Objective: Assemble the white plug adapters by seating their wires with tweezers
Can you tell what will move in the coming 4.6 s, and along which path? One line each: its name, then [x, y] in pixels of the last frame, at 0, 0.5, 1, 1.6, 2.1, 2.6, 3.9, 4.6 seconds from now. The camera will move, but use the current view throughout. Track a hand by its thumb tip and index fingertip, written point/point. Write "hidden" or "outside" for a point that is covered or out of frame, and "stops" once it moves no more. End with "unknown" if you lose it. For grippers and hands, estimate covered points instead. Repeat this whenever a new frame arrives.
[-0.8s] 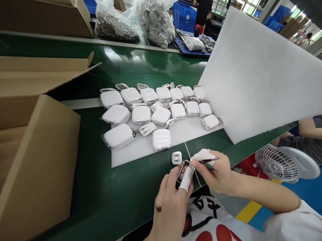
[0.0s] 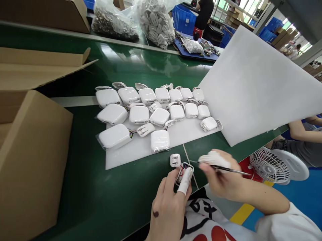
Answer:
black tweezers: [221, 168] [211, 153] [202, 158] [197, 159] [200, 149] [200, 149] [212, 160] [210, 159]
white plug adapter with wires: [184, 175] [187, 172] [186, 172] [185, 172] [186, 172] [185, 172] [193, 175] [194, 175]
left hand: [184, 181]/[186, 175] [187, 178]/[190, 169] [188, 177]/[191, 168] [186, 179]/[190, 167] [187, 179]/[191, 170] [187, 179]/[189, 169] [194, 181]/[194, 174] [196, 182]/[195, 175]
right hand: [201, 163]/[199, 173] [198, 158]/[199, 166] [194, 166]/[194, 165] [193, 160]/[200, 173] [192, 149]/[208, 159] [192, 149]/[206, 160] [200, 164]/[201, 169] [200, 164]/[204, 170]

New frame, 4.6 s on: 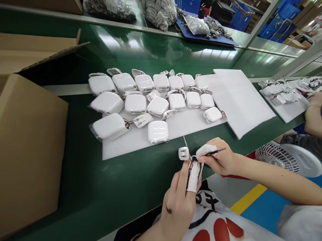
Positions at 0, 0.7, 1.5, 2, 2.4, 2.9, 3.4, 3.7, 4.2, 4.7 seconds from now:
black tweezers: [211, 153] [207, 150] [223, 149] [217, 159] [228, 156] [215, 155] [209, 169] [205, 161] [234, 157] [207, 149]
white plug adapter with wires: [194, 169] [194, 169] [197, 171] [197, 172] [199, 175] [198, 176] [198, 179] [198, 181] [189, 168] [185, 172]
left hand: [197, 176]/[195, 169] [196, 177]/[195, 169] [196, 178]/[200, 169] [197, 180]/[199, 173] [197, 177]/[189, 180] [197, 177]/[191, 181] [198, 179]/[186, 177] [198, 180]/[190, 170] [188, 173]/[187, 163] [188, 177]/[191, 171]
right hand: [200, 160]/[205, 165] [196, 156]/[210, 165] [210, 149]/[224, 166] [206, 157]/[217, 175] [213, 158]/[222, 173] [207, 157]/[219, 170] [205, 167]/[213, 176] [199, 159]/[211, 171] [229, 148]/[240, 166] [201, 145]/[217, 158]

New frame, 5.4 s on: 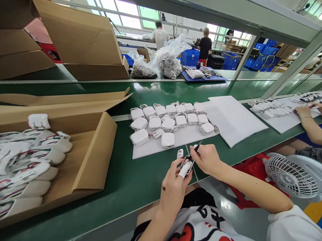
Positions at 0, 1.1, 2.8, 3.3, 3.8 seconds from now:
black tweezers: [195, 150] [190, 151] [211, 147] stops
white plug adapter with wires: [185, 166] [185, 166] hidden [129, 151] [84, 128]
left hand: [187, 169]/[189, 165] [188, 170]/[182, 161] unknown
right hand: [191, 148]/[198, 160] [185, 151]/[196, 157] [213, 135]/[216, 149] [210, 144]/[214, 154] [209, 146]/[215, 157]

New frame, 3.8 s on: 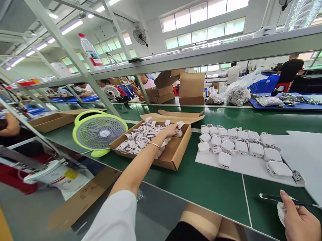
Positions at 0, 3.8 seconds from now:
white plug adapter with wires: [178, 131] [170, 130]

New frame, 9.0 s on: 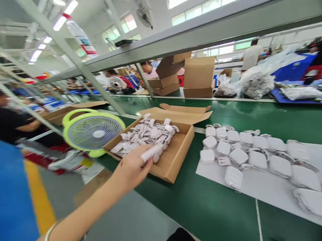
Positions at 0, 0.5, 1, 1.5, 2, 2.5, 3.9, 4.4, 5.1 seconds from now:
black tweezers: hidden outside outside [257, 200] [253, 194] [255, 196] [268, 237] [259, 236] [276, 224]
white plug adapter with wires: [233, 178] [235, 173] [228, 209] [226, 208] [227, 209] [228, 210] [236, 224] [235, 225] [231, 224]
left hand: [154, 157]/[162, 146] [242, 179]/[236, 173] [240, 219]/[229, 196] [227, 218]/[227, 201] [229, 218]/[229, 203] [230, 219]/[233, 209] [235, 229]/[243, 222] [231, 230]/[237, 238] [233, 231]/[233, 214]

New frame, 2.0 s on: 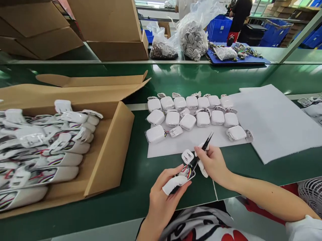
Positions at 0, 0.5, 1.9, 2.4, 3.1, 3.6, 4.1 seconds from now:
black tweezers: [201, 152] [203, 153] [213, 181] [207, 183] [217, 166] [217, 155] [218, 164]
white plug adapter with wires: [184, 175] [186, 175] [193, 181] [192, 183] [188, 185] [190, 182] [190, 182]
left hand: [186, 182]/[184, 170] [188, 181]/[189, 172] [193, 185]/[198, 176] [189, 190]/[195, 192] [191, 188]/[188, 179] [192, 183]/[187, 173] [192, 182]/[194, 179]
right hand: [195, 147]/[199, 157] [200, 143]/[201, 156] [200, 173]/[201, 183] [195, 176]/[198, 186] [210, 170]/[205, 177] [210, 156]/[205, 167] [207, 167]/[202, 175]

